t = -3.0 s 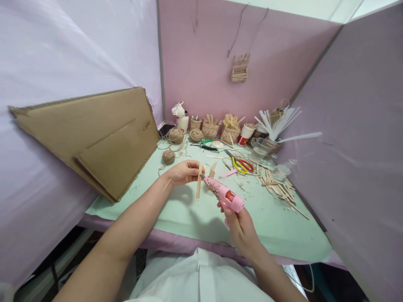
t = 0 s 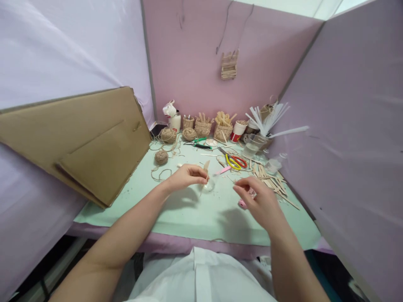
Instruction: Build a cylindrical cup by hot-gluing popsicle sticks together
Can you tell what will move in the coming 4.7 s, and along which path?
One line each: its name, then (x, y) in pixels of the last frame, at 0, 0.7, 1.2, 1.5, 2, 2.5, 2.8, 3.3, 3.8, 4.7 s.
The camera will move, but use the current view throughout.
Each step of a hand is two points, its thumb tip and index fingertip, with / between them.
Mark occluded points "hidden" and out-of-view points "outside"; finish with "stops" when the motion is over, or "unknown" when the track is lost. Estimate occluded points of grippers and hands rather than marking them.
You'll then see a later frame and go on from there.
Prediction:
wooden popsicle stick: (202, 186) (214, 184) (210, 185) stops
popsicle stick cup with clear round base: (207, 179) (207, 179) (202, 182) stops
left hand: (209, 183)/(208, 180) (204, 171)/(208, 163) (206, 172)/(213, 172) (208, 174)/(214, 175) (209, 174)/(214, 174) (209, 174)/(214, 174) (209, 175)/(214, 173) stops
right hand: (236, 186)/(237, 189) (225, 181)/(225, 187) (217, 177)/(216, 182) (215, 176)/(216, 181) (214, 177)/(215, 182) (214, 177)/(215, 180) stops

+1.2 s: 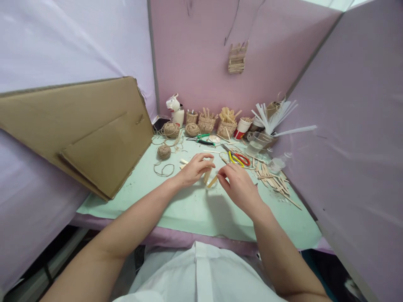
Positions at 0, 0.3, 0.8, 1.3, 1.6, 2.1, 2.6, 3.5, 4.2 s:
left hand: (209, 168)/(216, 169) (211, 170)/(217, 171) (212, 170)/(217, 170) (212, 170)/(217, 170) (212, 171)/(217, 169) (212, 171)/(217, 169) (213, 173)/(217, 169) (214, 173)/(217, 169) (212, 181)/(215, 165)
right hand: (220, 174)/(219, 179) (218, 172)/(219, 177) (217, 173)/(218, 178) (217, 174)/(218, 177) (217, 173)/(218, 176) (218, 173)/(216, 174) (218, 173)/(216, 174) (218, 173)/(216, 174) (213, 179)/(219, 167)

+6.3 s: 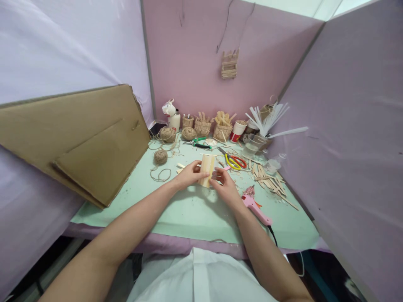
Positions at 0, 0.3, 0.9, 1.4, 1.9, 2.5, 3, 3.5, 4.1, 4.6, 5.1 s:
popsicle stick cup with clear round base: (208, 172) (208, 172) (207, 173) (207, 172) (209, 173) (209, 172) (210, 174) (209, 176) (210, 174) (208, 178) (231, 170)
left hand: (212, 174)/(207, 165) (211, 174)/(207, 165) (211, 174)/(207, 166) (211, 173)/(207, 165) (211, 179)/(210, 167) (211, 180)/(209, 165) (211, 183)/(210, 166) (208, 187)/(211, 167) (209, 181)/(209, 166) (206, 184)/(211, 168) (186, 149)/(188, 151)
right hand: (209, 179)/(214, 169) (209, 180)/(213, 169) (207, 182)/(212, 169) (207, 183)/(211, 169) (207, 183)/(211, 169) (208, 181)/(212, 169) (211, 178)/(214, 170) (214, 175)/(216, 167) (208, 180)/(214, 167) (227, 173)/(223, 174) (238, 170)/(235, 171)

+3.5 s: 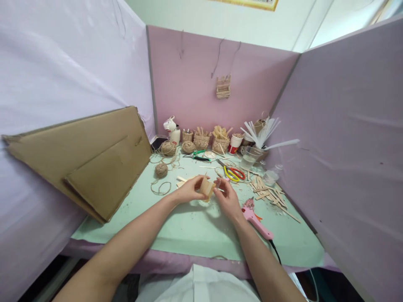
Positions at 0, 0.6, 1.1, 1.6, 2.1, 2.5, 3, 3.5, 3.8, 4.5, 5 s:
pink hot glue gun: (253, 218) (253, 218) (253, 218) (253, 218) (253, 218) (253, 218) (253, 218) (253, 218) (253, 218) (251, 216) (249, 204)
popsicle stick cup with clear round base: (207, 189) (207, 187) (205, 190) (224, 181) (204, 189) stops
wooden popsicle stick: hidden hidden hidden hidden hidden (188, 182) (188, 185) (200, 206) (200, 207) (188, 189) (189, 189)
left hand: (208, 199)/(210, 179) (208, 194)/(208, 178) (206, 197)/(210, 181) (186, 163)/(188, 164) (189, 180)/(192, 181) (185, 180)/(190, 181) (193, 182)/(193, 179) (201, 196)/(207, 199) (203, 202)/(209, 203) (188, 183)/(191, 183) (190, 183)/(193, 180)
right hand: (213, 187)/(215, 179) (208, 192)/(214, 180) (225, 185)/(222, 186) (235, 182)/(233, 183) (210, 188)/(208, 191) (210, 190)/(211, 180) (216, 186)/(213, 188) (211, 188)/(212, 193) (211, 191)/(212, 195) (255, 224)/(262, 221) (251, 212)/(249, 210)

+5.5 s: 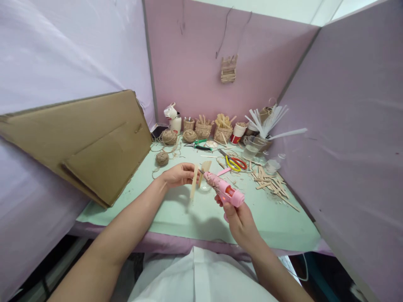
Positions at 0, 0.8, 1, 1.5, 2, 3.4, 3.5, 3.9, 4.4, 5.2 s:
pink hot glue gun: (225, 190) (221, 190) (220, 190) (219, 191) (218, 194) (217, 203) (227, 203) (247, 202) (252, 208) (252, 208)
wooden popsicle stick: (194, 183) (195, 183) (195, 184) (194, 183) (193, 178) (191, 173) (191, 173) (199, 180) (207, 189) (209, 184)
left hand: (196, 175)/(199, 173) (197, 178)/(199, 176) (197, 177)/(199, 175) (196, 177)/(198, 175) (195, 173)/(196, 171) (192, 167)/(192, 165) (191, 167)/(192, 165) (200, 176)/(200, 173) (212, 187)/(213, 185) (207, 173)/(209, 176)
right hand: (223, 199)/(214, 196) (219, 200)/(215, 202) (219, 200)/(215, 202) (218, 201)/(215, 203) (217, 203)/(214, 206) (220, 210)/(220, 215) (228, 209)/(232, 214) (245, 201)/(250, 200) (215, 179)/(216, 184) (214, 179)/(211, 182)

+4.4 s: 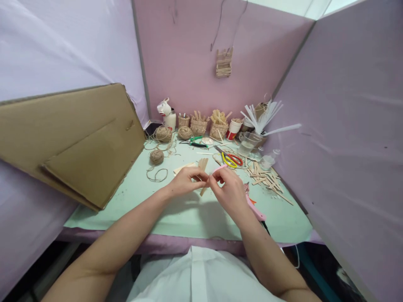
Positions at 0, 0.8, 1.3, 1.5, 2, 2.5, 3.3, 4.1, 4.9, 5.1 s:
popsicle stick cup with clear round base: (203, 168) (201, 177) (201, 183) (201, 183) (201, 183) (202, 183) (202, 183) (202, 183) (204, 177) (204, 177)
wooden popsicle stick: (205, 187) (206, 183) (204, 182) (204, 182) (204, 182) (205, 182) (204, 181) (205, 181) (207, 179) (208, 178)
left hand: (210, 185)/(210, 183) (204, 171)/(206, 173) (206, 173)/(209, 175) (206, 173)/(209, 175) (206, 174)/(208, 174) (205, 173)/(208, 175) (206, 173)/(209, 175) (207, 174)/(211, 172) (207, 180)/(208, 168) (208, 180)/(208, 169)
right hand: (213, 176)/(214, 182) (211, 177)/(209, 180) (209, 177)/(206, 181) (208, 177)/(206, 180) (209, 177)/(207, 179) (209, 177)/(207, 178) (210, 176)/(207, 173) (212, 176)/(210, 167) stops

